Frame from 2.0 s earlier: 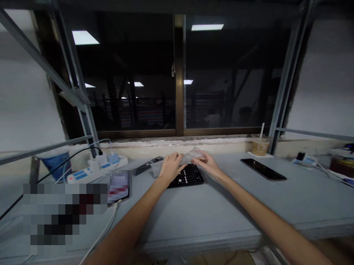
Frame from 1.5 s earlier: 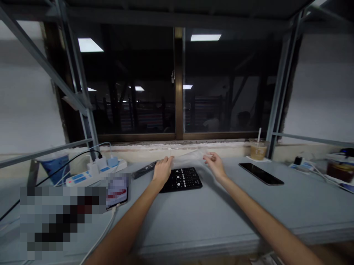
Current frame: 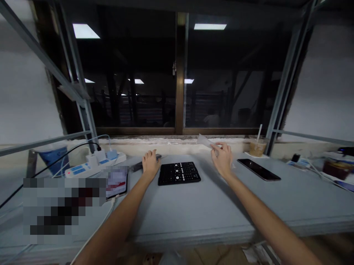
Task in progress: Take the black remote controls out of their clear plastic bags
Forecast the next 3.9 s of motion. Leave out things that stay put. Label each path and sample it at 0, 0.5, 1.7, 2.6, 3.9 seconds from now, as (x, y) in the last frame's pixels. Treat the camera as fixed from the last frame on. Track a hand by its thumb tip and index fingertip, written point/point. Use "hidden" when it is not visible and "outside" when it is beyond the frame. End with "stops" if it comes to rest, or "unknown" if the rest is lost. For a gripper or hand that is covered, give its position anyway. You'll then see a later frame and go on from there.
black remote control: (145, 163) (148, 162) (175, 156) (176, 156) (181, 155)
clear plastic bag: (212, 147) (210, 160) hidden hidden hidden
clear plastic bag: (145, 163) (148, 162) (182, 156) (183, 156) (178, 155)
left hand: (158, 159)/(155, 151) (152, 164)/(149, 161) (173, 161)/(176, 152) (173, 161)/(176, 152) (171, 161)/(176, 149)
right hand: (213, 150)/(209, 146) (204, 164)/(209, 163) (202, 153)/(198, 153) (201, 154)/(195, 157) (197, 155)/(195, 155)

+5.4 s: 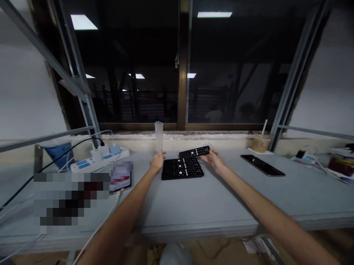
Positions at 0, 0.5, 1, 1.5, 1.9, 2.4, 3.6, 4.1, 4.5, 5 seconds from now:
black remote control: (195, 152) (182, 155) stops
clear plastic bag: (159, 138) (165, 141) (160, 141) (161, 142) (161, 142) (191, 148) (211, 153) (212, 152) (213, 151) (214, 147)
left hand: (160, 150)/(165, 154) (165, 153)/(168, 158) (162, 153)/(163, 158) (162, 154)/(163, 159) (162, 154)/(163, 159) (175, 155)/(176, 150) (157, 155)/(159, 154) (158, 155)/(160, 153) stops
right hand: (210, 150)/(209, 148) (197, 154)/(195, 154) (195, 155)/(193, 153) (194, 155)/(191, 155) (195, 155)/(191, 155) (198, 151)/(205, 136) (215, 157)/(215, 160) (217, 152)/(217, 150) (221, 147)/(218, 146) (218, 153)/(215, 149)

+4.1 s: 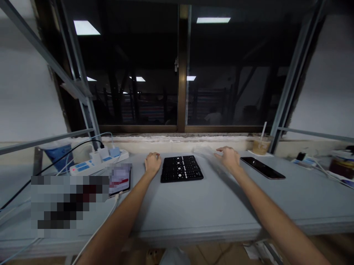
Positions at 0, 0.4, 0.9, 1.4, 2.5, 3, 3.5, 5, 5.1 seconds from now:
clear plastic bag: (211, 154) (213, 153) (213, 149) (209, 160) (207, 159) (215, 155) (222, 152) hidden (220, 161)
stack of clear plastic bags: (213, 160) (213, 160) (213, 160) (212, 165) (209, 164) (215, 161) (220, 159) hidden (220, 164)
right hand: (217, 154)/(217, 152) (221, 150)/(218, 148) (217, 155)/(214, 151) (210, 157)/(209, 153) (210, 154)/(211, 153) unknown

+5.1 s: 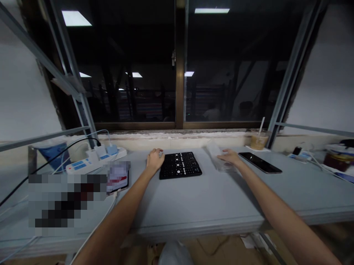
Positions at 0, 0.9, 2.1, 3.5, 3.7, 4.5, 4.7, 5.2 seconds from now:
black remote control: (181, 174) (182, 172) (161, 159) (170, 147) (186, 156) (201, 152) (199, 152) (196, 152)
black remote control: (180, 168) (182, 166) (159, 155) (150, 156) stops
black remote control: (179, 161) (181, 160) (153, 152) (146, 153) stops
black remote control: (179, 155) (178, 154) (146, 152) stops
clear plastic bag: (218, 157) (218, 157) (216, 154) (165, 172) (165, 172) (157, 169) (152, 170) (144, 160)
left hand: (163, 154)/(164, 152) (191, 177)/(184, 156) (169, 160)/(156, 150) (173, 149)/(173, 148) (189, 161)/(192, 155) (187, 170)/(186, 171) (185, 166)/(185, 167) (173, 161)/(177, 157)
right hand: (218, 155)/(221, 151) (189, 164)/(186, 157) (221, 152)/(217, 150) (188, 154)/(181, 154) (196, 150)/(189, 152) (200, 152)/(200, 152) (197, 155)/(197, 155) (198, 156)/(197, 154)

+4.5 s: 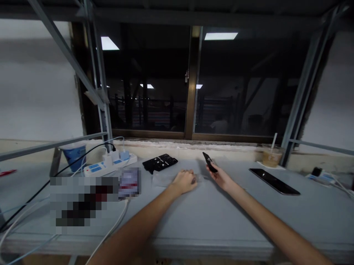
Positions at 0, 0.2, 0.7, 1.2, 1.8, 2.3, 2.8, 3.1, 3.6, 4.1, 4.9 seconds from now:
black remote control: (211, 164) (207, 164) (203, 163) (203, 161) (197, 161) (202, 158) (207, 160) (212, 164) (214, 168) (209, 169) (196, 171)
clear plastic bag: (170, 178) (166, 179) (159, 168) (160, 169) (162, 169) (162, 170) (161, 172) (161, 171) (162, 171) (165, 173) (164, 176)
left hand: (196, 182)/(195, 183) (194, 178)/(194, 178) (182, 171)/(186, 167) (183, 174)/(185, 172) (184, 174)/(186, 176) (186, 173)/(186, 171) (186, 174)/(185, 172) (187, 173)/(186, 170) (188, 173)/(188, 168) (196, 179)/(191, 175) (194, 178)/(191, 171)
right hand: (210, 164)/(209, 164) (206, 168)/(206, 167) (207, 169)/(206, 166) (206, 167)/(206, 159) (211, 170)/(199, 165) (216, 168)/(203, 161) (215, 160)/(219, 156) (223, 159)/(222, 158) (227, 161)/(221, 160) (221, 160)/(220, 161) (207, 165)/(201, 167)

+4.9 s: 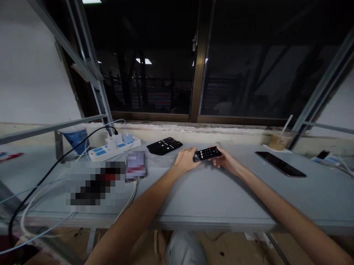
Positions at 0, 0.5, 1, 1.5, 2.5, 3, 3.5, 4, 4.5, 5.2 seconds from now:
black remote control: (203, 155) (190, 160) (196, 155) (191, 157) (186, 156) stops
black remote control: (168, 149) (168, 149) (168, 149) (168, 149) (168, 149) (168, 149) (168, 149) (168, 149) (170, 147) (185, 134)
clear plastic bag: hidden hidden hidden hidden (236, 152) (214, 149) (204, 161) (202, 160) (198, 167) (210, 169)
clear plastic bag: (170, 160) (180, 161) (195, 154) (192, 157) stops
left hand: (200, 161)/(197, 155) (209, 163)/(204, 153) (200, 161)/(197, 151) (206, 162)/(201, 151) (192, 155)/(191, 154) (171, 148)/(168, 146) (189, 152)/(186, 151) (184, 147)/(180, 147) (170, 151)/(166, 147) (183, 140)/(180, 131)
right hand: (215, 148)/(208, 150) (207, 154)/(201, 159) (212, 153)/(210, 153) (212, 154)/(210, 147) (234, 154)/(229, 149) (221, 154)/(212, 153) (215, 166)/(202, 155) (210, 162)/(204, 157) (202, 168)/(200, 170) (213, 146)/(208, 144)

